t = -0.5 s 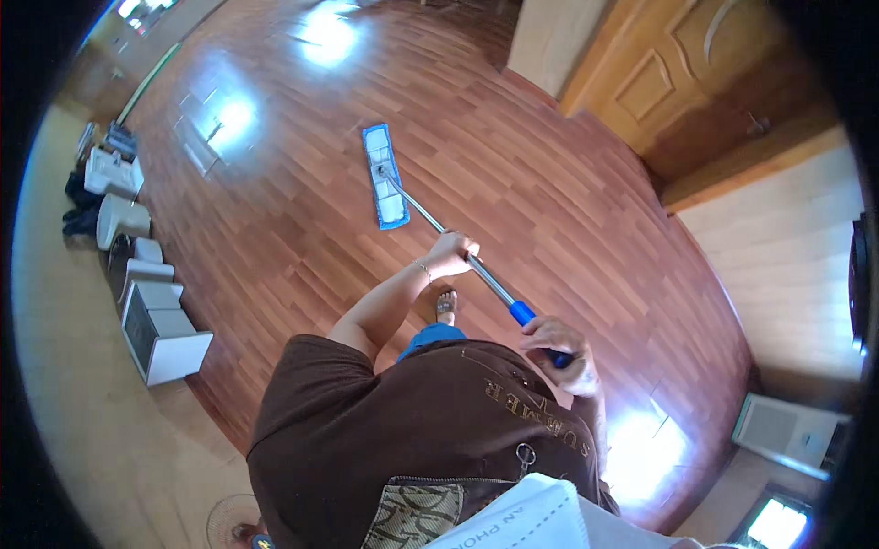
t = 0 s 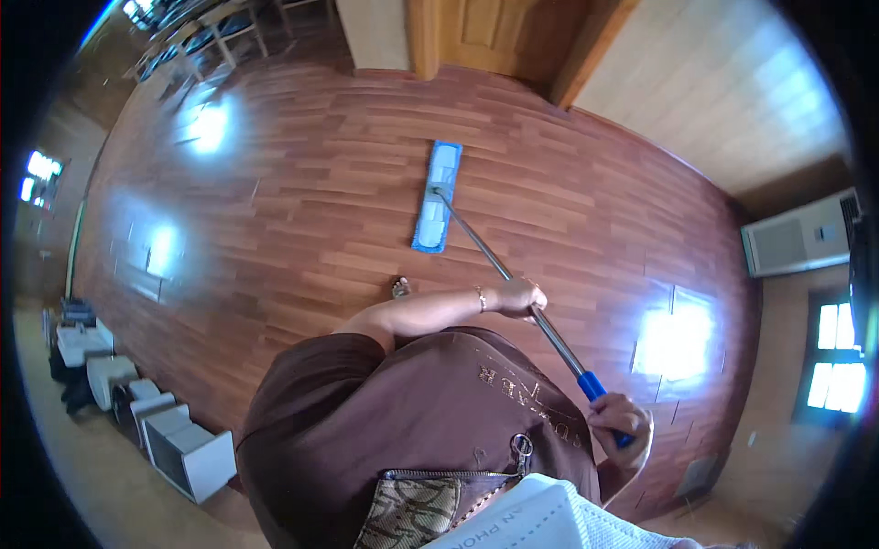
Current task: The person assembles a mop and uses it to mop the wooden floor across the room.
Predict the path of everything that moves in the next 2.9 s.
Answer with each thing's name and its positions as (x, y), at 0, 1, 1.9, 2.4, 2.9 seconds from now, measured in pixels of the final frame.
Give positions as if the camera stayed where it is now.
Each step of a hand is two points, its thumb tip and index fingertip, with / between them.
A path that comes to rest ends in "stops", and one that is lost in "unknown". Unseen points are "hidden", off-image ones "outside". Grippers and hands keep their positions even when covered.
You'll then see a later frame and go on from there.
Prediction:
blue flat mop with metal handle: (483, 248) (464, 307) (215, 278) (218, 317) (305, 332)
left hand: (536, 324)/(528, 311) (548, 374)/(543, 368) (269, 280)/(264, 279) (288, 304)/(280, 310) (397, 340)/(390, 337)
right hand: (590, 428)/(596, 420) (625, 512)/(633, 508) (259, 328)/(254, 326) (282, 354)/(276, 353) (466, 438)/(447, 432)

